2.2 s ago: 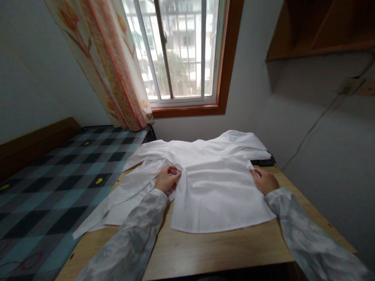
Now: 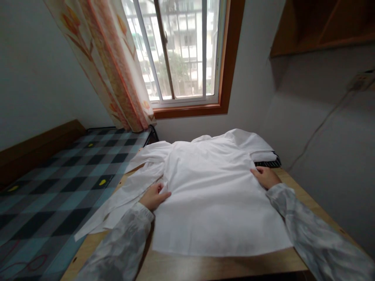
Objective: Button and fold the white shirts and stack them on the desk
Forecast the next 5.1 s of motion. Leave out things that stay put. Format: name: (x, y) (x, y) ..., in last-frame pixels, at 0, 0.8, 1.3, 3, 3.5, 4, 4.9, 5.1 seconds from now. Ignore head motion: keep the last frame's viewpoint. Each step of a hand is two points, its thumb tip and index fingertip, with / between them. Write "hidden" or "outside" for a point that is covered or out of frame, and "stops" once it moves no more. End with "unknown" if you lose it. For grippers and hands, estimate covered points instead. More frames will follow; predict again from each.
white shirt: (211, 189) (212, 191) (210, 192) (200, 190) stops
left hand: (173, 191)/(165, 189) (175, 183)/(172, 182) (165, 182)/(159, 184) (143, 159)/(137, 160) (145, 158)/(142, 157) (135, 144)/(129, 145) (167, 168)/(162, 163) (176, 161)/(170, 163)
right hand: (250, 169)/(251, 173) (251, 165)/(252, 167) (250, 164)/(253, 158) (220, 162)/(220, 154) (220, 162)/(220, 153) (220, 162)/(220, 154) (221, 162)/(220, 155) (218, 163)/(217, 157)

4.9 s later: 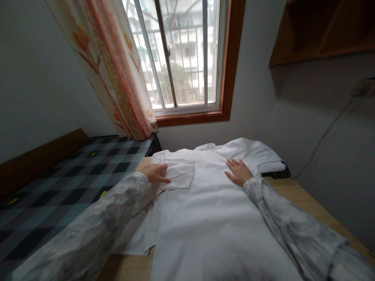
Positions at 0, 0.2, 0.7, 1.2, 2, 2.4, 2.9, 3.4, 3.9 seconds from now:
left hand: (172, 180)/(166, 174) (181, 173)/(175, 174) (194, 173)/(194, 172) (176, 178)/(169, 165) (171, 176)/(172, 175) (171, 176)/(172, 176) (169, 175)/(169, 177) (171, 172)/(169, 175) (175, 162)/(172, 167)
right hand: (227, 172)/(225, 164) (224, 172)/(222, 166) (211, 180)/(217, 182) (219, 173)/(222, 175) (192, 160)/(194, 158) (180, 156)/(184, 157) (182, 150)/(184, 152) (184, 157)/(187, 155) (218, 169)/(223, 171)

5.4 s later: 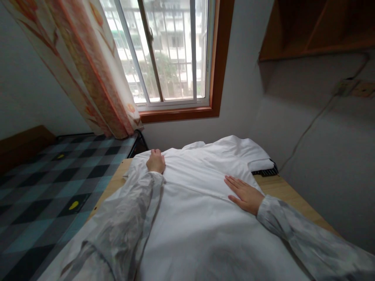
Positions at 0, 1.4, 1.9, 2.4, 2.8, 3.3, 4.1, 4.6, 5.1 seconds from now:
white shirt: (202, 203) (212, 202) (211, 203) (210, 203) (209, 204) (209, 208) (212, 207) (210, 208) (205, 209)
left hand: (163, 155)/(162, 152) (186, 173)/(180, 161) (186, 174)/(181, 163) (186, 175)/(181, 164) (184, 173)/(182, 165) (194, 163)/(193, 170) (203, 159)/(195, 160) (184, 170)/(179, 171) (166, 231)/(166, 220)
right hand: (230, 196)/(223, 181) (246, 162)/(249, 159) unknown

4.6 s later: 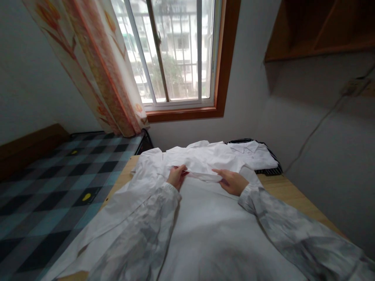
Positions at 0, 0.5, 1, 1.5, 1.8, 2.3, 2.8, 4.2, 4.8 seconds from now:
white shirt: (213, 203) (209, 204) (206, 203) (204, 200) (205, 200) (208, 200) (212, 201) (213, 197) (211, 194)
left hand: (189, 166)/(185, 167) (173, 221)/(172, 212) (176, 180)/(170, 177) (177, 182)/(169, 187) (175, 183)/(170, 188) (173, 185)/(168, 191) (172, 185)/(168, 192) (188, 173)/(187, 178) (188, 175)/(186, 179)
right hand: (222, 182)/(212, 171) (231, 182)/(226, 175) (230, 155)/(231, 150) (220, 150)/(217, 148) (225, 142)/(224, 143) (240, 163)/(231, 150) (248, 160)/(247, 159) (231, 143)/(232, 145) (226, 143)/(227, 143)

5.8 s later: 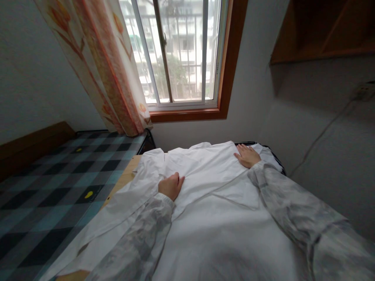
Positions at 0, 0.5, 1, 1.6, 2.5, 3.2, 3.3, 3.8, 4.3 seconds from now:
white shirt: (214, 203) (215, 205) (207, 208) (208, 209) (210, 209) (223, 208) (222, 208) (222, 206) (205, 207)
left hand: (183, 177)/(178, 182) (179, 185)/(171, 187) (167, 170)/(161, 175) (167, 174)/(163, 177) (185, 171)/(180, 171) (208, 172)/(207, 174) (196, 170)/(195, 169) (189, 176)/(185, 178) (177, 177)/(172, 179)
right hand: (235, 153)/(235, 146) (249, 167)/(245, 161) (243, 163)/(243, 159) (220, 181)/(216, 166) (207, 203)/(201, 185) (214, 190)/(210, 183) (220, 190)/(217, 181) (236, 173)/(240, 163) (223, 177)/(220, 169)

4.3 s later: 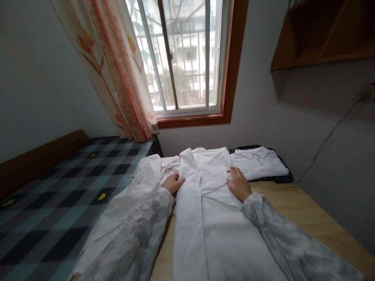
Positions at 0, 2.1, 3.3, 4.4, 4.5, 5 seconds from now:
white shirt: (212, 208) (207, 197) (212, 201) (215, 212) (214, 212) (220, 210)
left hand: (184, 178)/(179, 180) (182, 179)/(180, 182) (180, 176)/(180, 182) (184, 173)/(180, 172) (192, 181)/(186, 181) (200, 194)/(197, 198)

